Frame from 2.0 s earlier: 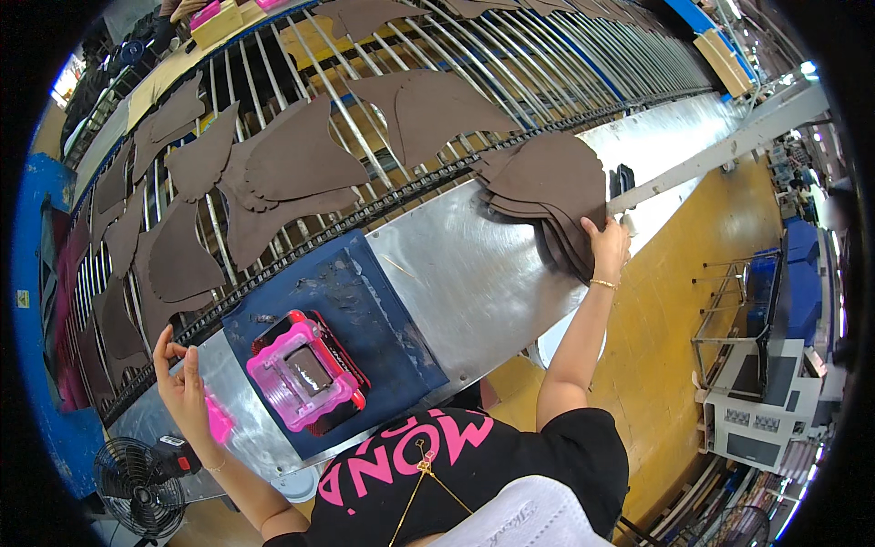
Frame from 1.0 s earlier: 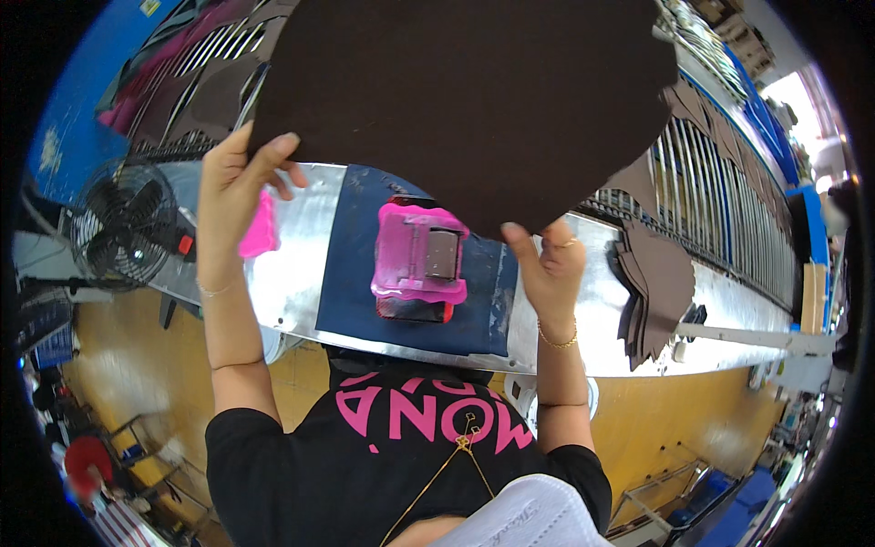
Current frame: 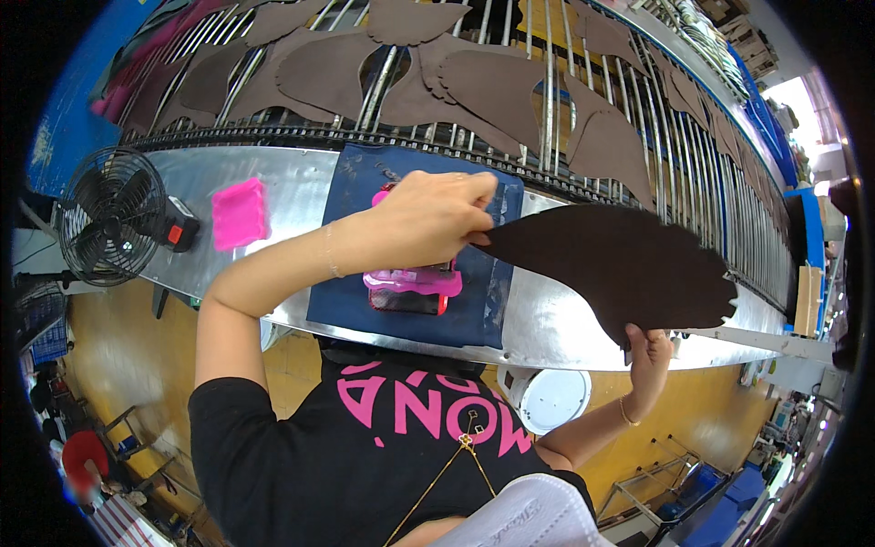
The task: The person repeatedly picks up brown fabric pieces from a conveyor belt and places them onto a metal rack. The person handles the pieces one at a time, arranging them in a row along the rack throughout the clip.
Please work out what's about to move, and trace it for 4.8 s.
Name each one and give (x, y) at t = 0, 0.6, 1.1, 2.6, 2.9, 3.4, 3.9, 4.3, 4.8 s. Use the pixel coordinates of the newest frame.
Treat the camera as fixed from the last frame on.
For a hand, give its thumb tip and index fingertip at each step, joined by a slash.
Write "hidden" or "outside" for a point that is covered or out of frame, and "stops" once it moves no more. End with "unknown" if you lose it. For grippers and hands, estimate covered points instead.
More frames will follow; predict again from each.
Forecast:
brown scalloped fabric piece: (629, 263) (667, 160) (613, 114) hidden (593, 92) stops
brown scalloped fabric piece: (665, 277) (665, 277) (665, 277) (487, 77) (378, 131) (551, 244) (692, 237) (576, 149) (614, 127)
left hand: (480, 239)/(474, 228) (561, 98)/(571, 31) (311, 119)/(298, 73) (299, 112)/(304, 115) (219, 173)/(220, 163) (404, 212)/(402, 203) (654, 138)/(646, 129) (658, 104)/(683, 99) (341, 52)/(348, 3)
right hand: (627, 326)/(633, 332) (675, 232)/(687, 229) (615, 129)/(619, 134) (529, 201)/(536, 177) (452, 229)/(447, 220) (571, 292)/(574, 282) (690, 315)/(705, 318) (593, 184)/(591, 193) (591, 136)/(596, 140)

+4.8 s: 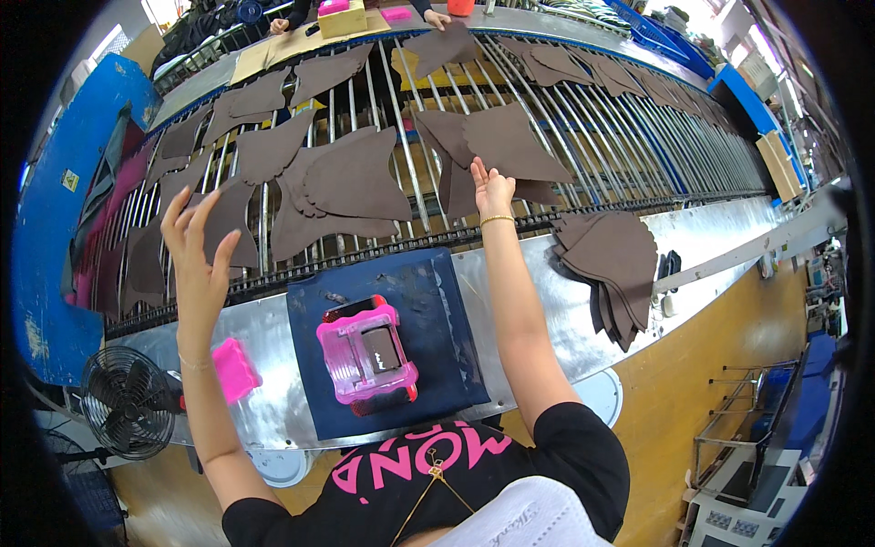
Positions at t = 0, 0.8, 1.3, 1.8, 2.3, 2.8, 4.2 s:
brown scalloped fabric piece: (511, 144) (476, 151) stops
brown scalloped fabric piece: (615, 254) (617, 254) (587, 194) (264, 265) (371, 311) (542, 316) (378, 113)
left hand: (234, 231)/(218, 190) (265, 267)/(245, 231) (305, 281)/(277, 233) (189, 334)/(190, 327) (288, 341)/(286, 338) (430, 319)/(422, 316) (223, 333)/(202, 312)
right hand: (494, 165)/(501, 165) (638, 294)/(654, 300) (647, 255)/(649, 244) (377, 327)/(379, 316) (469, 322)/(467, 316) (605, 332)/(612, 333) (403, 131)/(408, 128)

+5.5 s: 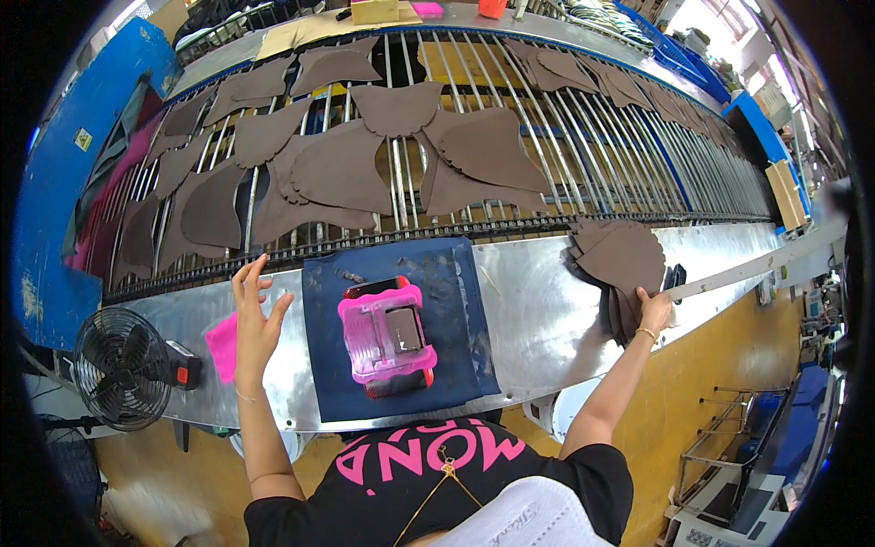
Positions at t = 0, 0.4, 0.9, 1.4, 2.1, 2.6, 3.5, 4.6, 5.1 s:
brown scalloped fabric piece: (626, 260) (627, 259) (588, 148) (305, 248) (528, 311) (605, 256) (571, 139) (533, 131) (533, 131)
left hand: (290, 296)/(264, 256) (302, 294)/(276, 252) (362, 256)/(335, 194) (195, 310)/(197, 304) (380, 332)/(379, 322) (536, 192)/(544, 188) (295, 199)/(266, 143) (268, 277)/(240, 245) (287, 278)/(257, 239)
right hand: (638, 287)/(659, 296) (648, 297)/(664, 296) (660, 245)/(660, 230) (402, 309)/(385, 297) (553, 329)/(555, 321) (650, 301)/(653, 298) (582, 183)/(587, 181) (633, 299)/(649, 305) (629, 299)/(647, 307)

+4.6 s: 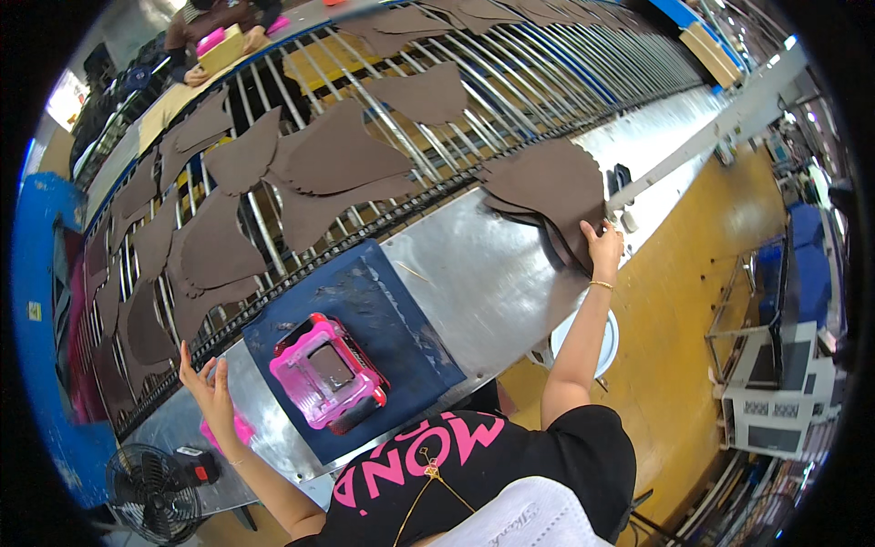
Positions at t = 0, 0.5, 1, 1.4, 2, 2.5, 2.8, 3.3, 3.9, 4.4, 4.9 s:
brown scalloped fabric piece: (551, 182) (551, 187) (515, 172) (249, 260) (260, 357) (335, 387) (374, 210) (388, 112) (317, 174) stops
brown scalloped fabric piece: hidden hidden hidden (509, 195) (509, 195) (509, 195) (509, 195) (509, 195) (509, 195) (536, 195) (215, 341)
left hand: (217, 358)/(183, 342) (229, 354)/(190, 332) (246, 340)/(201, 307) (216, 338)/(215, 323) (223, 416)/(226, 416) (346, 355)/(336, 355) (337, 326)/(319, 288) (267, 357)/(239, 320) (269, 353)/(240, 314) (276, 358)/(246, 318) (262, 316)/(233, 269)
right hand: (584, 221)/(605, 221) (580, 222)/(603, 224) (593, 200)/(598, 189) (396, 277)/(401, 252) (375, 330)/(374, 329) (542, 280)/(541, 277) (550, 204)/(551, 185) (418, 140)/(422, 128) (565, 192)/(579, 192) (585, 219)/(609, 214) (514, 218)/(501, 187)

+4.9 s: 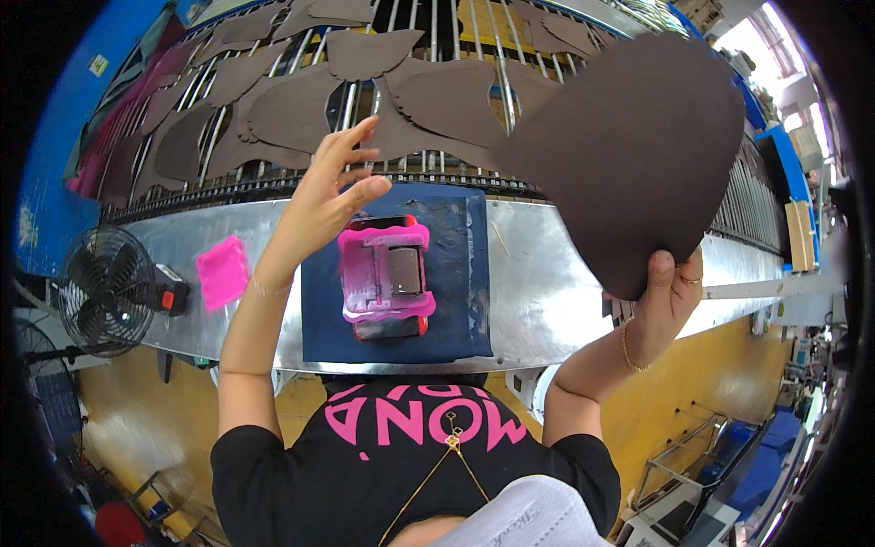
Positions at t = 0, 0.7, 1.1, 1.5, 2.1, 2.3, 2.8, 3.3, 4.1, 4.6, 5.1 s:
brown scalloped fabric piece: (636, 153) (343, 159) (451, 266) (592, 243) (558, 122) (559, 133) (530, 130) stops
brown scalloped fabric piece: hidden (645, 248) (645, 248) (645, 248) (645, 248) (645, 248) (637, 249) (637, 250) (445, 106) (342, 171) (539, 267)
left hand: (383, 183)/(377, 126) (197, 254)/(196, 251) (319, 269)/(320, 262) (430, 273)/(427, 262) (317, 212)/(313, 184) (304, 216)/(299, 185) (313, 218)/(310, 185) (309, 232)/(306, 196) (264, 188)/(273, 177) (217, 261)/(220, 254) (386, 261)/(386, 249)
right hand: (665, 244)/(657, 219) (412, 270)/(403, 259) (513, 291)/(505, 280) (642, 291)/(635, 295) (605, 157)/(607, 152) (598, 158)/(603, 153) (635, 291)/(654, 304) (634, 295)/(654, 307) (519, 232)/(525, 209) (432, 265)/(433, 258) (567, 300)/(574, 289)

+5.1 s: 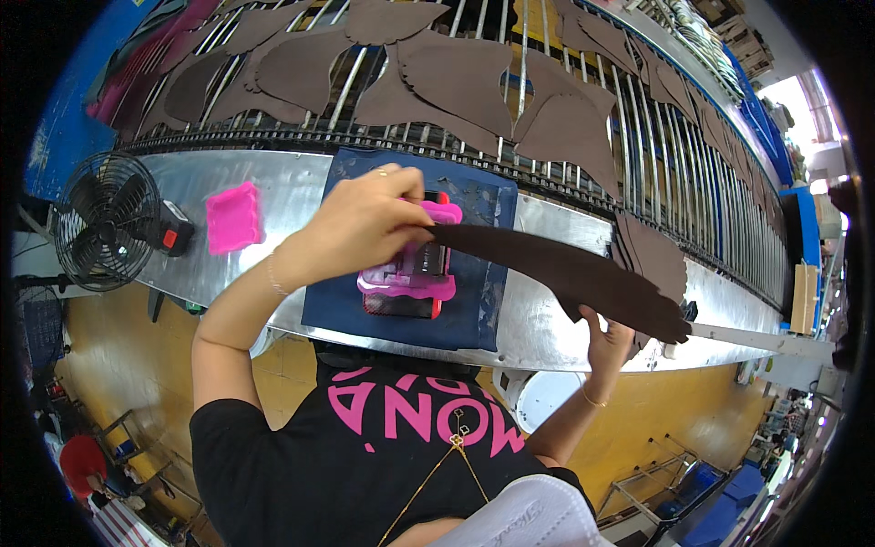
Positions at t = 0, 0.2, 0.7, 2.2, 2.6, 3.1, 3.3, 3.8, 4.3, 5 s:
brown scalloped fabric piece: (574, 273) (637, 280) (630, 125) hidden hidden hidden hidden hidden hidden hidden
brown scalloped fabric piece: (656, 260) (656, 260) (656, 260) (656, 260) (657, 276) (676, 268) (730, 192) (423, 85) (408, 182) (705, 249)
left hand: (418, 235)/(421, 222) (491, 241)/(493, 233) (649, 10)/(652, 2) (283, 168)/(264, 123) (324, 169)/(312, 116) (336, 176)/(324, 118) (372, 160)/(364, 92) (220, 147)/(224, 131) (280, 203)/(283, 198) (586, 180)/(583, 168)
right hand: (582, 310)/(591, 301) (624, 338)/(629, 340) (651, 211)/(657, 209) (650, 221)/(655, 227) (638, 317)/(654, 330) (674, 310)/(679, 311) (713, 288)/(714, 281) (455, 224)/(462, 206) (492, 251)/(492, 244) (662, 313)/(671, 313)

